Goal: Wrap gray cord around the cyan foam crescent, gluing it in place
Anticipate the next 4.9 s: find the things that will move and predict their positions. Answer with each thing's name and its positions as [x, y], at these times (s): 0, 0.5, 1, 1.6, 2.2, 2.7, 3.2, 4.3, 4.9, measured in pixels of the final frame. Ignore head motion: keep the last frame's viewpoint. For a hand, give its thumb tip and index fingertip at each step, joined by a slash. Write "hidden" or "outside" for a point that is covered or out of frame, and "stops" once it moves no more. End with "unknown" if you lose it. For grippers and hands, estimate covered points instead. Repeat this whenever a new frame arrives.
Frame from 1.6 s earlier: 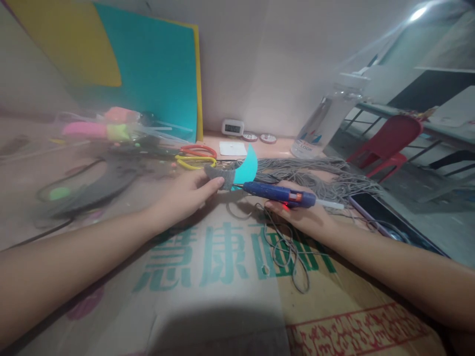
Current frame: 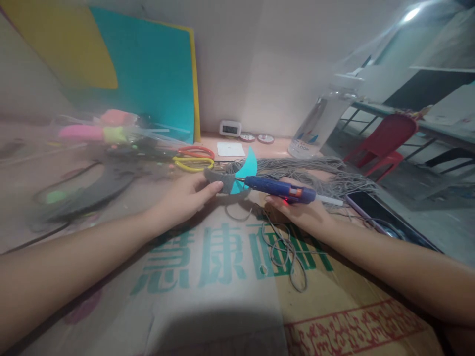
cyan foam crescent partly wrapped in gray cord: [239, 180] [240, 183] [240, 183] [242, 183] [249, 191] [249, 193] [243, 179] [239, 164] [245, 179]
blue hot glue gun: [281, 190] [282, 189] [282, 188] [288, 182] [306, 139] [255, 128] [246, 138] [251, 139] [251, 139]
left hand: [224, 185]/[208, 200] [223, 186]/[209, 201] [225, 186]/[209, 202] [224, 185]/[208, 201] [225, 193]/[218, 204] [227, 195]/[223, 205] [224, 184]/[210, 200] [219, 180]/[211, 194] [227, 192]/[224, 196]
right hand: [266, 197]/[279, 201] [267, 195]/[277, 196] [265, 196]/[279, 197] [271, 190]/[275, 193] [301, 145]/[285, 159] [255, 136]/[254, 137] [254, 142]/[256, 138] [242, 196]/[241, 202] [251, 179]/[255, 190]

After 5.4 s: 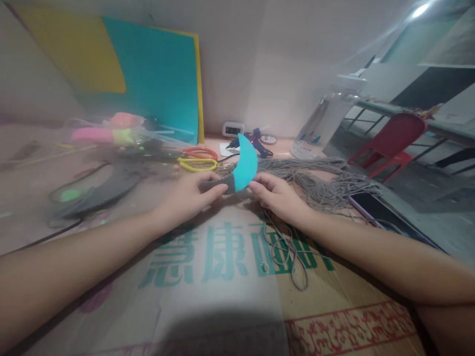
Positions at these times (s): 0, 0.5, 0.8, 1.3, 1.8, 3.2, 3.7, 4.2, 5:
cyan foam crescent partly wrapped in gray cord: [241, 175] [236, 173] [245, 185] [246, 195] [249, 202] [257, 223] [240, 173] [240, 174] [241, 177]
gray cord strand: [283, 246] [286, 253] [287, 251] [285, 247] [285, 245] [295, 226] [277, 216] [275, 220] [276, 222]
left hand: [228, 188]/[220, 194] [225, 184]/[214, 193] [230, 196]/[222, 201] [236, 202]/[224, 210] [237, 207]/[226, 215] [237, 224]/[235, 227] [235, 194]/[229, 198] [235, 195]/[231, 199] [234, 198]/[228, 204]
right hand: [249, 184]/[245, 188] [245, 213]/[241, 214] [249, 210]/[242, 206] [253, 194]/[250, 191] [252, 188]/[250, 185] [256, 175]/[258, 175] [260, 175]/[250, 172] [246, 192]/[247, 196] [246, 190]/[249, 200]

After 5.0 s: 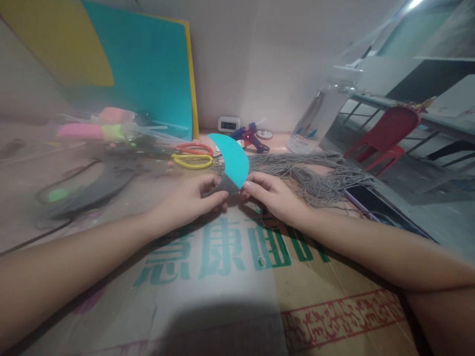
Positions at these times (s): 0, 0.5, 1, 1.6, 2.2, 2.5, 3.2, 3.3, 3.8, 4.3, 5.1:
cyan foam crescent partly wrapped in gray cord: [237, 172] [242, 178] [243, 178] [243, 177] [238, 184] [239, 184] [233, 179] [233, 179] [234, 181] [235, 182] [240, 185]
right hand: [242, 185]/[246, 195] [238, 193]/[237, 195] [238, 192]/[237, 193] [237, 193]/[237, 196] [235, 202]/[232, 202] [235, 196]/[237, 204] [241, 196]/[235, 195] [241, 196]/[236, 195] [249, 197]/[238, 197] [240, 196]/[237, 196] [240, 186]/[243, 193]

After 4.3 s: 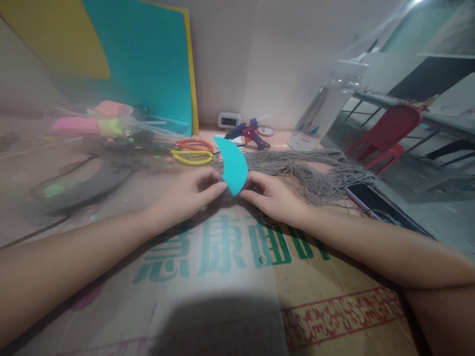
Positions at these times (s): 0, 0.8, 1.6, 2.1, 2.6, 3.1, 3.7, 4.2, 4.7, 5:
cyan foam crescent partly wrapped in gray cord: [235, 179] [240, 182] [237, 185] [239, 183] [237, 184] [238, 183] [241, 179] [239, 179] [233, 203] [228, 191]
gray cord strand: [269, 220] [266, 215] [266, 216] [266, 216] [265, 216] [265, 215] [264, 213] [265, 209] [269, 211] [268, 201]
left hand: [228, 185]/[222, 192] [231, 191]/[225, 197] [228, 189]/[221, 198] [229, 191]/[223, 194] [228, 189]/[221, 198] [229, 192]/[232, 176] [227, 183]/[217, 170] [220, 173]/[219, 179] [221, 182]/[222, 188] [216, 175]/[219, 178]
right hand: [241, 193]/[237, 193] [241, 183]/[244, 190] [239, 191]/[239, 195] [240, 188]/[240, 192] [238, 191]/[238, 194] [240, 188]/[239, 193] [240, 186]/[239, 179] [240, 189]/[237, 176] [243, 176]/[246, 181] [265, 165]/[255, 154]

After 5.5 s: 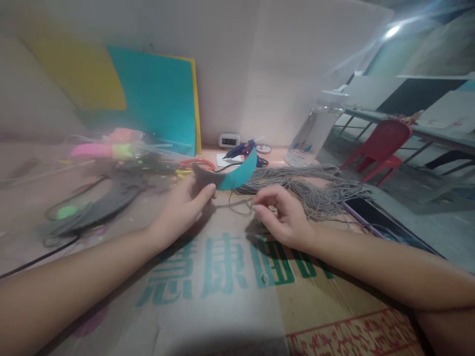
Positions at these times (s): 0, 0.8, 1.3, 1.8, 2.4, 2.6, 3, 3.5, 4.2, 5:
cyan foam crescent partly wrapped in gray cord: [230, 180] [234, 188] [233, 184] [239, 194] [235, 185] [238, 195] [244, 210] [242, 210] [230, 189] [231, 189]
blue hot glue gun: [246, 151] [246, 151] [246, 151] [246, 151] [246, 151] [246, 151] [246, 151] [247, 143] [286, 181] [272, 191]
gray cord strand: [248, 205] [259, 213] [231, 209] [235, 212] [241, 212] [273, 218] [278, 231] stops
left hand: [215, 186]/[212, 188] [223, 195]/[214, 196] [222, 195]/[210, 195] [226, 205]/[216, 206] [224, 196]/[215, 194] [227, 200]/[224, 199] [230, 209]/[228, 208] [230, 209]/[226, 213] [220, 191]/[219, 189] [220, 194]/[218, 188]
right hand: [256, 208]/[255, 203] [249, 186]/[254, 187] [237, 210]/[234, 209] [237, 218]/[234, 221] [245, 207]/[245, 210] [264, 176]/[264, 180] [264, 168]/[260, 154] [249, 155]/[250, 155] [272, 187]/[269, 186] [260, 200]/[270, 199]

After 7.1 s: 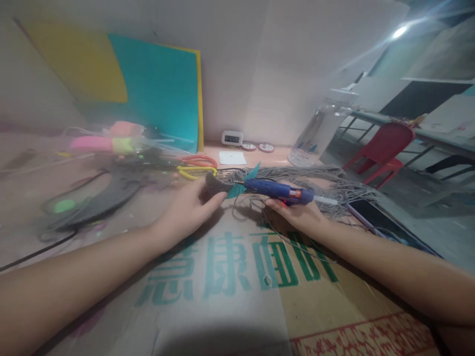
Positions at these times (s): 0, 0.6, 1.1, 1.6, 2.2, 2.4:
cyan foam crescent partly wrapped in gray cord: [235, 190] [248, 211] [247, 211] [238, 192] [234, 183] [234, 185]
blue hot glue gun: [280, 192] [310, 137] [253, 141] [247, 148] stops
gray cord strand: [282, 232] [282, 232] [282, 232] [282, 232] [236, 198] [247, 207]
left hand: [225, 193]/[221, 190] [233, 212]/[230, 213] [233, 212]/[231, 213] [226, 192]/[217, 201] [221, 187]/[215, 193] [223, 190]/[221, 188]
right hand: [267, 199]/[274, 196] [305, 137]/[290, 150] [250, 148]/[252, 146] [259, 148]/[265, 137] [235, 204]/[246, 197] [238, 202]/[245, 194]

